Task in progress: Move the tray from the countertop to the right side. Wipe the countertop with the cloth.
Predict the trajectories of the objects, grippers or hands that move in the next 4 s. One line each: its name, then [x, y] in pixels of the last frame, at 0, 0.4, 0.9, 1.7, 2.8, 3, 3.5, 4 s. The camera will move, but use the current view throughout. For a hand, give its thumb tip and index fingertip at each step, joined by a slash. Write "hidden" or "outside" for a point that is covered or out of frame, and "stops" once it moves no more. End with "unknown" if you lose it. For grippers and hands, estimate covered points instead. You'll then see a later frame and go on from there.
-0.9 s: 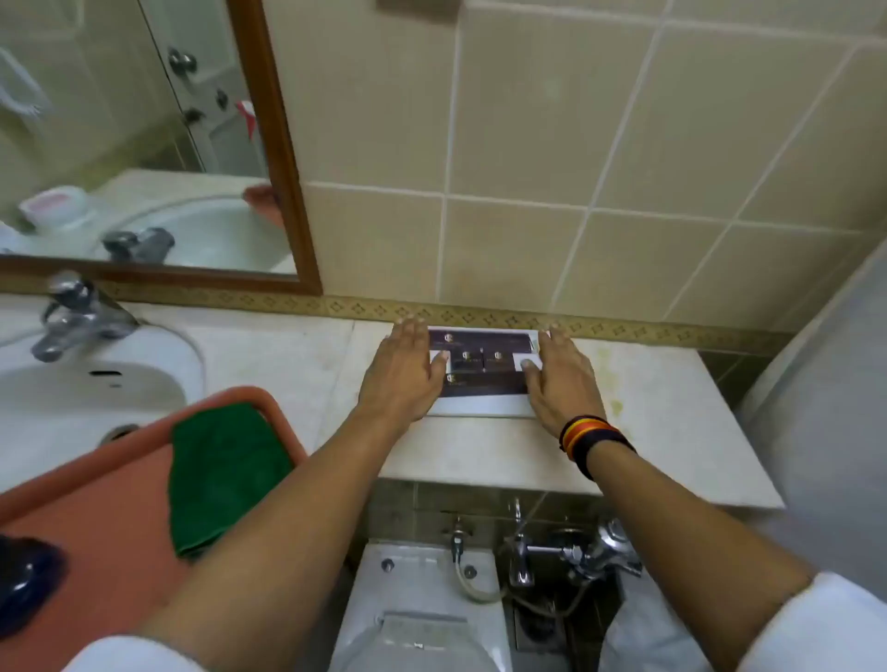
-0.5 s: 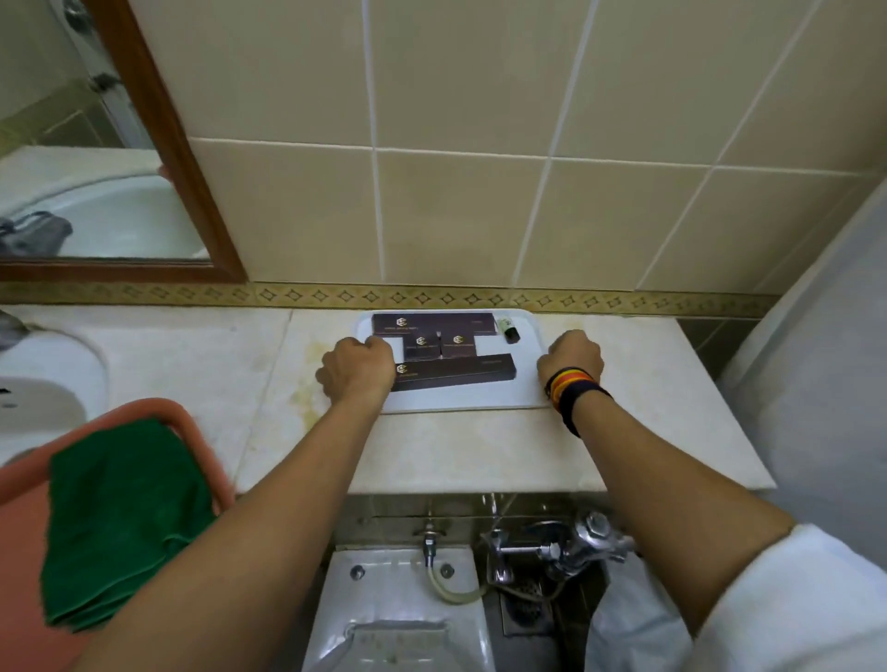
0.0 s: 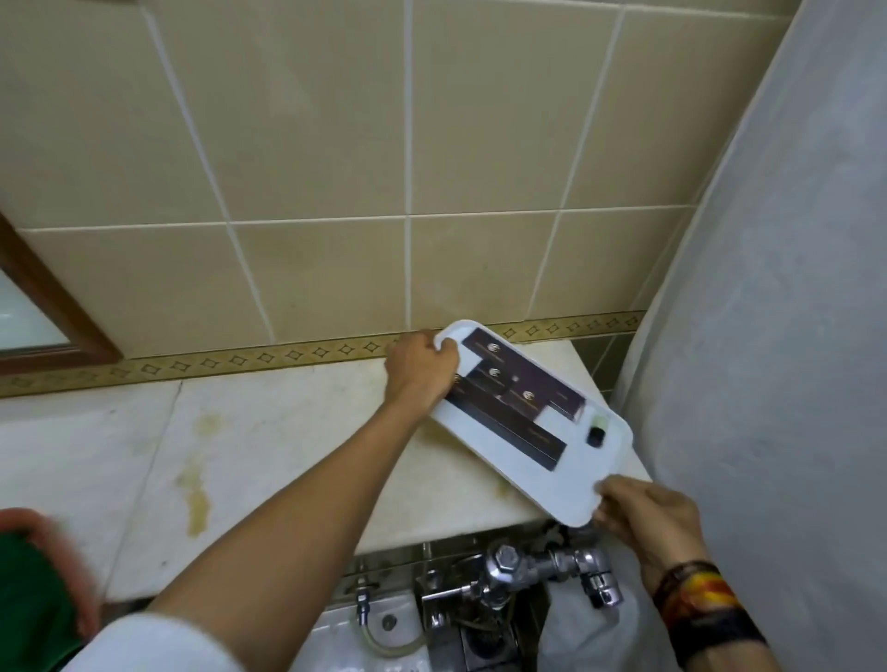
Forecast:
white tray with toiletry boxes: [527, 420] [593, 422] [580, 418] stops
green cloth: [28, 610] [28, 610] [28, 610] [104, 511] [472, 457] [435, 405] [396, 408] [351, 430]
left hand: [441, 344]/[444, 355] [548, 350]/[548, 349] [253, 407]/[246, 357] [5, 523]/[10, 493] [311, 460]/[307, 420] [314, 461]/[311, 421] [308, 459]/[308, 419] [373, 396]/[342, 372]
right hand: [596, 494]/[598, 494] [603, 506]/[613, 506] [305, 496]/[317, 448] [27, 621]/[25, 541] [439, 429]/[468, 401] [407, 370]/[439, 350] [368, 382]/[391, 354] [410, 414]/[439, 396]

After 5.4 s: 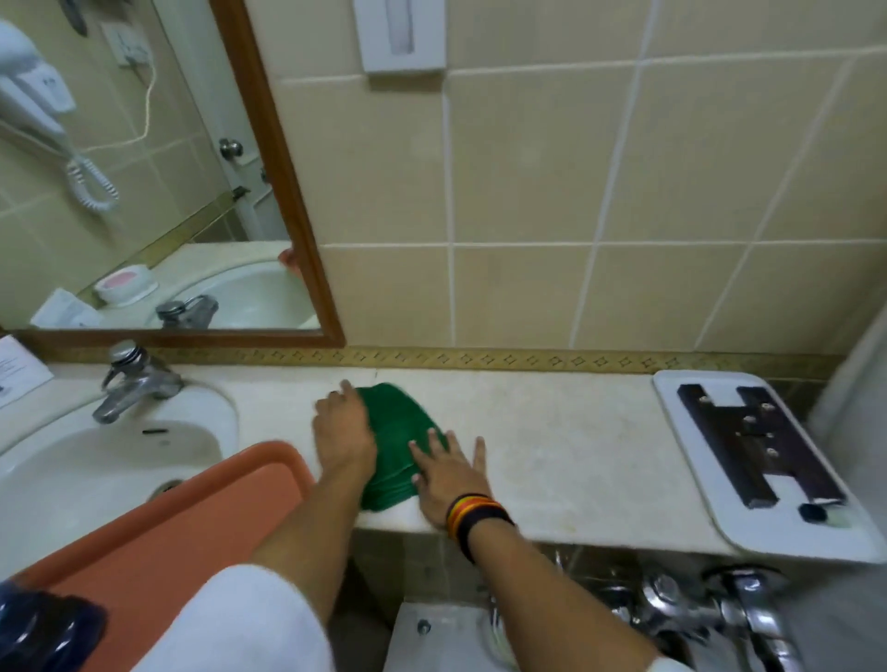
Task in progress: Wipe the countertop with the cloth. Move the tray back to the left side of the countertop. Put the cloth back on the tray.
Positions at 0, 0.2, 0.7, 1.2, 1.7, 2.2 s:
white tray with toiletry boxes: [762, 460] [762, 460] [764, 460] [573, 446] [555, 446] [555, 446]
green cloth: [394, 441] [393, 433] [378, 428] [378, 428] [382, 430] [339, 425]
left hand: [351, 419]/[346, 393] [411, 429]/[394, 399] [464, 420]/[443, 392] [493, 410]/[480, 390] [353, 398]/[349, 376] [337, 390]/[334, 390]
right hand: [421, 469]/[417, 436] [437, 471]/[445, 439] [767, 547]/[794, 560] [679, 475]/[682, 466] [441, 433]/[448, 422] [355, 451]/[367, 439]

